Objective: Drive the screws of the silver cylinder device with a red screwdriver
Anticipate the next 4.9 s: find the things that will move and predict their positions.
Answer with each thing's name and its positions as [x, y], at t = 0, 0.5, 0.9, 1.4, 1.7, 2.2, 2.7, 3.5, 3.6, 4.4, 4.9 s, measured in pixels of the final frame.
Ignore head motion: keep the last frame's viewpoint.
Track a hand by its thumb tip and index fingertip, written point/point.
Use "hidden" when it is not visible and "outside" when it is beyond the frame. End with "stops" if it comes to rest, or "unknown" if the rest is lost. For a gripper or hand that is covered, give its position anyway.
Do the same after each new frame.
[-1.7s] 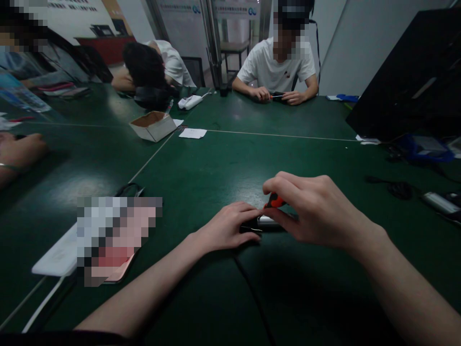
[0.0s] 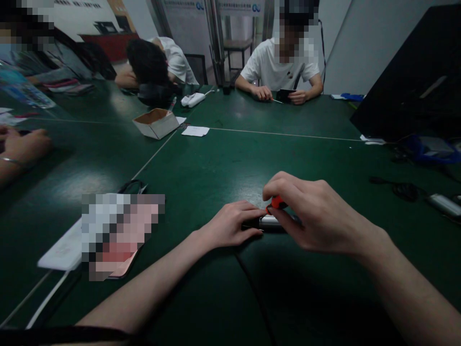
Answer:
right hand: [274, 211]/[265, 203] [277, 213]/[270, 204] [267, 211]/[269, 198] [270, 207]/[270, 195] [280, 205]/[265, 190] [269, 211]/[275, 197] [267, 208]/[277, 200] [271, 213]/[273, 204] [276, 211]/[266, 201] [271, 205]/[271, 196] [277, 206]/[267, 197]

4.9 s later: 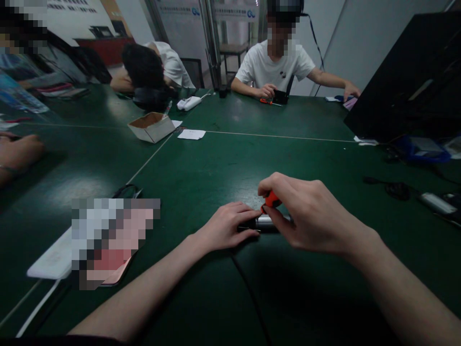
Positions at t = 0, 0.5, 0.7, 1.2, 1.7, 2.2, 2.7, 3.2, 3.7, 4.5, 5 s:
red and black screwdriver: [271, 201] [270, 203] [270, 202] [269, 203] [269, 202] [270, 202] [265, 196] [260, 193] [267, 195] [271, 197] [262, 192]
right hand: [271, 209]/[261, 200] [262, 209]/[266, 200] [272, 210]/[259, 197] [260, 210]/[267, 199] [273, 212]/[259, 199] [259, 210]/[268, 200] [263, 207]/[255, 186] [265, 197]/[246, 177] [258, 202]/[258, 185] [255, 206]/[258, 188] [266, 193]/[249, 176]

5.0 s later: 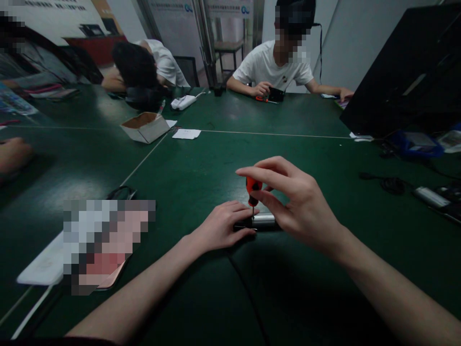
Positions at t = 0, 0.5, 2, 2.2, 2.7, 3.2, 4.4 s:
red and black screwdriver: [254, 191] [262, 189] [264, 187] [261, 188] [267, 188] [252, 190] [263, 188]
right hand: [258, 192]/[240, 176] [254, 195]/[258, 175] [254, 192]/[263, 171] [256, 193]/[255, 174] [254, 193]/[263, 179] [260, 189]/[241, 175] [253, 193]/[260, 173]

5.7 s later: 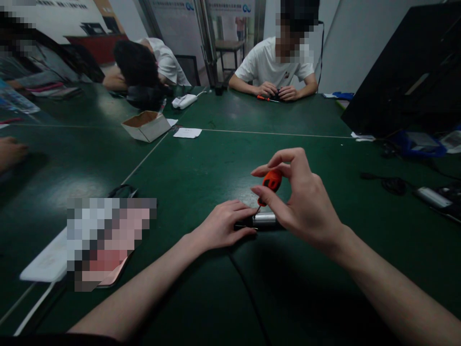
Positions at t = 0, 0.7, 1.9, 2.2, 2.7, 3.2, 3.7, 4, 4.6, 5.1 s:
red and black screwdriver: [269, 186] [266, 186] [253, 188] [264, 185] [254, 186] [260, 191] [265, 189] [257, 187] [266, 175] [270, 173]
right hand: [254, 190]/[266, 173] [254, 192]/[266, 176] [264, 188]/[244, 177] [257, 193]/[267, 177] [257, 193]/[250, 176] [249, 200]/[253, 184] [252, 197]/[262, 177] [260, 187]/[249, 173] [264, 173]/[269, 151] [267, 168]/[273, 149]

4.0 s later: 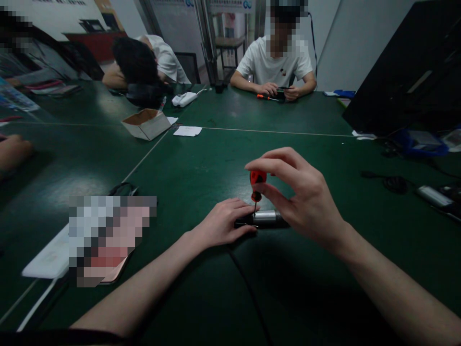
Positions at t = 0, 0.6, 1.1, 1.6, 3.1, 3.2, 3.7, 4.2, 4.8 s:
red and black screwdriver: [257, 185] [266, 173] [270, 171] [274, 172] [273, 169] [271, 168] [271, 168] [274, 169] [278, 170]
right hand: [260, 184]/[249, 170] [264, 171]/[269, 148] [267, 166]/[274, 147] [268, 162]/[282, 149] [269, 161]/[274, 145] [270, 160]/[272, 143] [270, 160]/[272, 143] [272, 158]/[275, 145] [273, 157]/[281, 149]

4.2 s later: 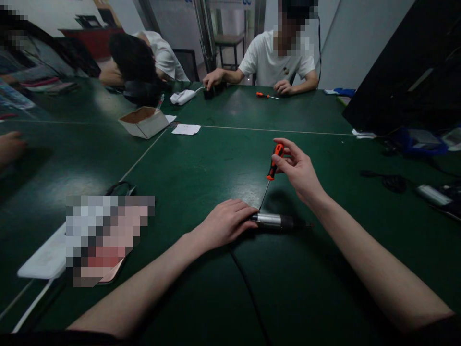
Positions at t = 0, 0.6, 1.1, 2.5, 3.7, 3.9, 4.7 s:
red and black screwdriver: [273, 168] [277, 169] [272, 168] [298, 167] [311, 239] [307, 237] [280, 204]
silver and black corded cylinder device: [269, 220] [269, 220] [269, 220] [270, 227] [265, 213] [264, 209] [269, 229]
left hand: [259, 225]/[259, 215] [258, 225]/[259, 215] [258, 226]/[258, 215] [256, 239]/[261, 220] [254, 219]/[253, 221] [254, 215]/[254, 217] [257, 239]/[259, 226]
right hand: [272, 156]/[274, 143] [272, 155]/[281, 147] [269, 159]/[273, 145] [292, 153]/[283, 150] [270, 233]/[267, 227] [263, 224]/[266, 222] [271, 207]/[264, 207]

